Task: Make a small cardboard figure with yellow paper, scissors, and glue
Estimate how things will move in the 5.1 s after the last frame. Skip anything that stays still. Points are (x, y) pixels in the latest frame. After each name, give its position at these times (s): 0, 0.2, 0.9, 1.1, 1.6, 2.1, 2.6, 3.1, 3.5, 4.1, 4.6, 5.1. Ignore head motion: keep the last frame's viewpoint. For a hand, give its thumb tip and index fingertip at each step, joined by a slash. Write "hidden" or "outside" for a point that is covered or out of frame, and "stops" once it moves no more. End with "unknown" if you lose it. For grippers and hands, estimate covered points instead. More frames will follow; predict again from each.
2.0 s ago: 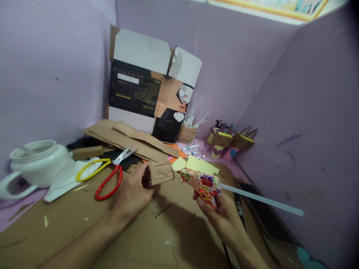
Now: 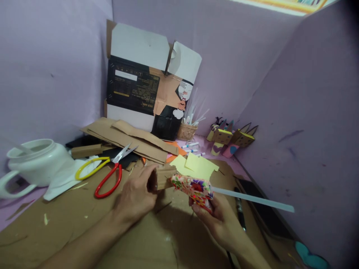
floral hot glue gun: (196, 188) (201, 183) (204, 175) (201, 176) (201, 176) (203, 175) (206, 173) (204, 175) (203, 176) (197, 181) (197, 176) (197, 177)
thin cardboard sliver: (163, 208) (163, 208) (163, 208) (163, 203) (163, 189) (164, 176) (164, 176) (164, 176) (164, 176) (163, 179) stops
short thin cardboard sliver: hidden (192, 214) hidden hidden hidden hidden hidden hidden (164, 160) (166, 172) stops
left hand: (158, 185)/(161, 168) (159, 186)/(162, 168) (141, 176)/(146, 167) (153, 209)/(157, 215) (144, 177)/(148, 179) (154, 178)/(156, 179) unknown
right hand: (193, 203)/(192, 204) (195, 200)/(193, 201) (197, 191)/(193, 190) (196, 191)/(192, 190) (195, 191)/(190, 190) (198, 190)/(192, 188) (202, 188)/(195, 185) (198, 187)/(191, 185) (197, 188)/(191, 186) (190, 194)/(190, 197) (191, 190)/(193, 193) (193, 191)/(196, 194)

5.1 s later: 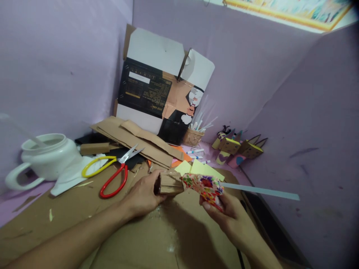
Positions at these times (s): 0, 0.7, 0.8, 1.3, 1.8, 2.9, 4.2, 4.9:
floral hot glue gun: (205, 186) (202, 194) (201, 194) (202, 190) (208, 174) (205, 155) (209, 159) (209, 159)
small cardboard box: (170, 183) (168, 183) (168, 183) (168, 183) (169, 184) (171, 185) (171, 185) (173, 194)
small yellow paper rectangle: (205, 169) (205, 169) (205, 169) (205, 169) (205, 169) (205, 169) (205, 169) (198, 155)
left hand: (168, 195)/(169, 176) (171, 195)/(168, 177) (171, 195)/(168, 177) (169, 196)/(168, 177) (166, 199)/(168, 179) (166, 199)/(170, 184) (164, 200)/(170, 183) (151, 167)/(152, 160)
right hand: (202, 201)/(203, 205) (200, 209)/(199, 210) (199, 210)/(199, 211) (201, 205)/(200, 210) (204, 185)/(204, 187) (203, 154)/(202, 156) (205, 163)/(198, 157) (207, 158)/(204, 153)

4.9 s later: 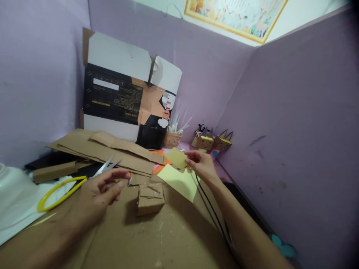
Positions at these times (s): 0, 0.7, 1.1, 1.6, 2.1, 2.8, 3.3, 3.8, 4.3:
small yellow paper rectangle: (177, 158) (147, 181) (147, 183) (162, 219) (165, 188) (154, 194) (154, 192) (154, 190) (152, 185)
left hand: (127, 182)/(128, 174) (146, 189)/(138, 197) (145, 193)/(138, 202) (151, 202)/(152, 196) (151, 190)/(149, 197) (142, 193)/(136, 204) (141, 193)/(135, 203) (141, 191)/(136, 201) (141, 189)/(141, 188)
right hand: (186, 160)/(183, 155) (183, 184)/(176, 175) (181, 178)/(178, 173) (164, 216)/(164, 215) (171, 187)/(169, 187) (166, 185)/(172, 198) (165, 185)/(172, 199) (167, 186)/(172, 196) (181, 180)/(170, 181)

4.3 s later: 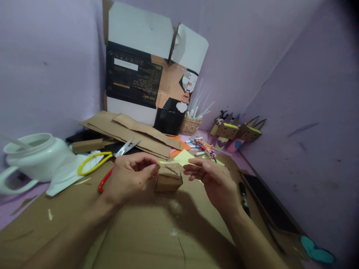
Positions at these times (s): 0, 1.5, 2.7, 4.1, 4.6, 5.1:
small cardboard box: (168, 179) (168, 179) (164, 181) (159, 182) (167, 181) (173, 180)
small yellow paper rectangle: (171, 163) (171, 173) (167, 173) (160, 174) (167, 174) (173, 174)
left hand: (160, 166)/(160, 165) (159, 166)/(156, 164) (153, 192)/(161, 165) unknown
right hand: (202, 162)/(190, 163) (181, 170)/(185, 172) (176, 182)/(179, 156) (155, 191)/(155, 158) (184, 161)/(180, 147) (189, 162)/(185, 150)

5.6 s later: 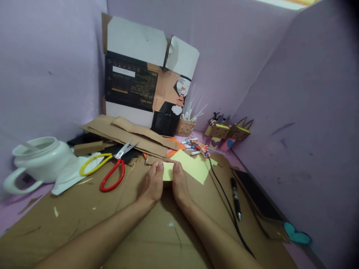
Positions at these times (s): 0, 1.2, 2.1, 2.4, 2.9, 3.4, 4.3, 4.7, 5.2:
small cardboard box: (168, 177) (168, 178) (167, 176) (166, 177) (170, 174) (164, 177) (175, 166) (176, 165) (180, 166)
small yellow paper rectangle: (168, 171) (168, 173) (167, 172) (166, 172) (171, 163) (164, 167) (178, 153) (183, 153) hidden
left hand: (161, 161)/(166, 165) (166, 166)/(172, 155) (167, 185)/(166, 160) (167, 188)/(166, 162) (151, 154)/(161, 154) (153, 154)/(165, 157) (166, 166)/(168, 165) (154, 158)/(154, 159) (160, 162)/(165, 154)
right hand: (177, 162)/(167, 162) (173, 166)/(169, 153) (166, 185)/(171, 158) (160, 190)/(165, 165) (167, 181)/(171, 164) (157, 183)/(164, 164) (180, 167)/(172, 163) (187, 161)/(173, 164) (188, 162)/(171, 164)

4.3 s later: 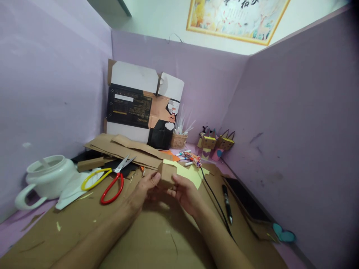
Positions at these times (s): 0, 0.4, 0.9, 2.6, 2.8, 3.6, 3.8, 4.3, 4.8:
small cardboard box: (169, 175) (170, 175) (173, 175) (157, 181) (157, 181) (159, 178) (159, 179) (163, 176) (165, 175)
small yellow paper rectangle: (171, 163) (175, 163) hidden hidden hidden (159, 171) (159, 170) (159, 166) (160, 166)
left hand: (161, 174)/(163, 175) (151, 169)/(151, 171) (156, 171)/(160, 165) (154, 171)/(158, 177) (153, 171)/(158, 176) (160, 188)/(155, 165) (160, 183)/(158, 169) (164, 177)/(165, 169) (167, 178)/(169, 184)
right hand: (172, 175)/(166, 173) (179, 170)/(168, 173) (180, 171)/(165, 173) (191, 170)/(191, 167) (201, 168)/(201, 165) (201, 168)/(201, 167) (201, 168)/(201, 167) (181, 173)/(177, 166) (169, 183)/(170, 172)

